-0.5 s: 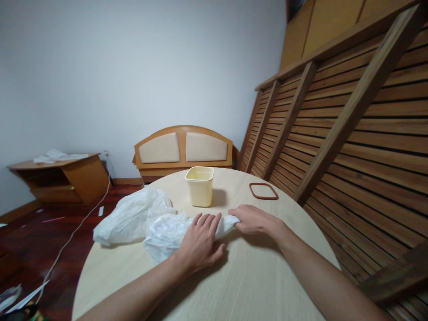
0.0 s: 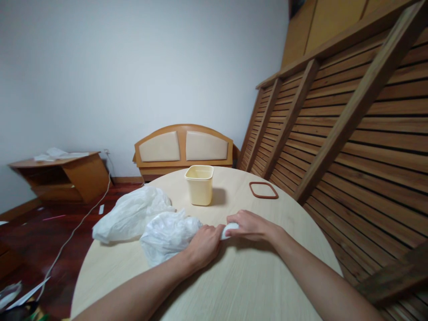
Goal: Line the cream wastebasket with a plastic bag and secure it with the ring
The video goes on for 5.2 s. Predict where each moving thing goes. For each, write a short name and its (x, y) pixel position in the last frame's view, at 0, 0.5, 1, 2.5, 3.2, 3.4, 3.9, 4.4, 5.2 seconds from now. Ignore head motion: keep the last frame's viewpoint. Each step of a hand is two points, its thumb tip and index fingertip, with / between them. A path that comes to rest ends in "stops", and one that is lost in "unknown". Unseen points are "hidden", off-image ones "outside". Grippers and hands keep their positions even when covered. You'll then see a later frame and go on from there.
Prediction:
crumpled white plastic bag: (174, 235) (173, 234) (173, 233) (174, 226) stops
left hand: (219, 240)/(223, 233) (224, 228)/(219, 234) (221, 226)/(218, 232) (216, 215)/(218, 227) (214, 215)/(217, 211) (215, 218)/(218, 209) (211, 225)/(216, 220) (217, 228)/(220, 228) (213, 220)/(215, 223)
right hand: (224, 235)/(233, 233) (225, 218)/(235, 231) (225, 224)/(222, 213) (220, 205)/(223, 213) (219, 217)/(216, 215) (218, 223)/(216, 218) (223, 227)/(214, 227) (217, 227)/(214, 224) (215, 227)/(214, 201)

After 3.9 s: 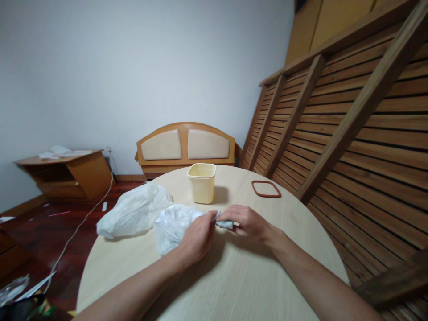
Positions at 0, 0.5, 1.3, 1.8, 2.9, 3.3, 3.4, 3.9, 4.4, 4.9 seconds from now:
left hand: (214, 223)/(219, 218) (220, 226)/(223, 227) (216, 218)/(217, 221) (211, 213)/(211, 208) (213, 223)/(213, 220) (208, 217)/(209, 213) (209, 217)/(208, 209) (213, 216)/(215, 219) (215, 222)/(216, 216) (214, 218)/(216, 211)
right hand: (225, 225)/(217, 225) (220, 225)/(217, 222) (218, 225)/(217, 199) (219, 222)/(218, 211) (225, 228)/(219, 225) (222, 223)/(217, 221) (222, 225)/(216, 222) (218, 223)/(215, 214) (217, 215)/(216, 215) (215, 214)/(217, 204)

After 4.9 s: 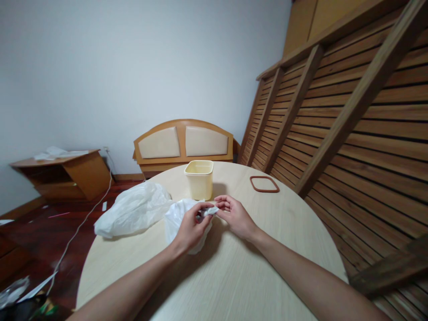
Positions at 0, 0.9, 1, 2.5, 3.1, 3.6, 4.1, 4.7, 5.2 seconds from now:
left hand: (212, 215)/(214, 208) (209, 213)/(211, 215) (209, 215)/(212, 216) (212, 215)/(211, 213) (207, 212)/(210, 217) (209, 215)/(210, 216) (210, 210)/(210, 214) (210, 210)/(208, 215) (211, 219)/(213, 208)
right hand: (213, 211)/(215, 201) (211, 215)/(212, 201) (212, 219)/(212, 202) (215, 210)/(209, 212) (211, 217)/(211, 206) (211, 218)/(211, 206) (214, 211)/(214, 208) (210, 216)/(210, 216) (215, 211)/(215, 212)

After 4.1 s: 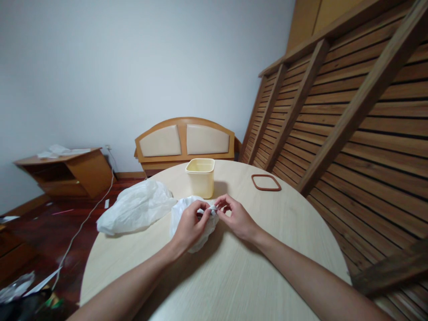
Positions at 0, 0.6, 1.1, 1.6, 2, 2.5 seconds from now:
crumpled white plastic bag: (188, 220) (187, 220) (191, 219) (201, 223) (207, 226) (208, 227)
left hand: (211, 208)/(211, 213) (212, 208)/(209, 213) (212, 217)/(215, 206) (205, 225)/(207, 204) (203, 242)/(208, 206) (209, 228)/(208, 204)
right hand: (216, 209)/(215, 206) (211, 214)/(212, 214) (216, 209)/(217, 210) (216, 240)/(211, 219) (220, 225)/(222, 213) (223, 213)/(220, 213)

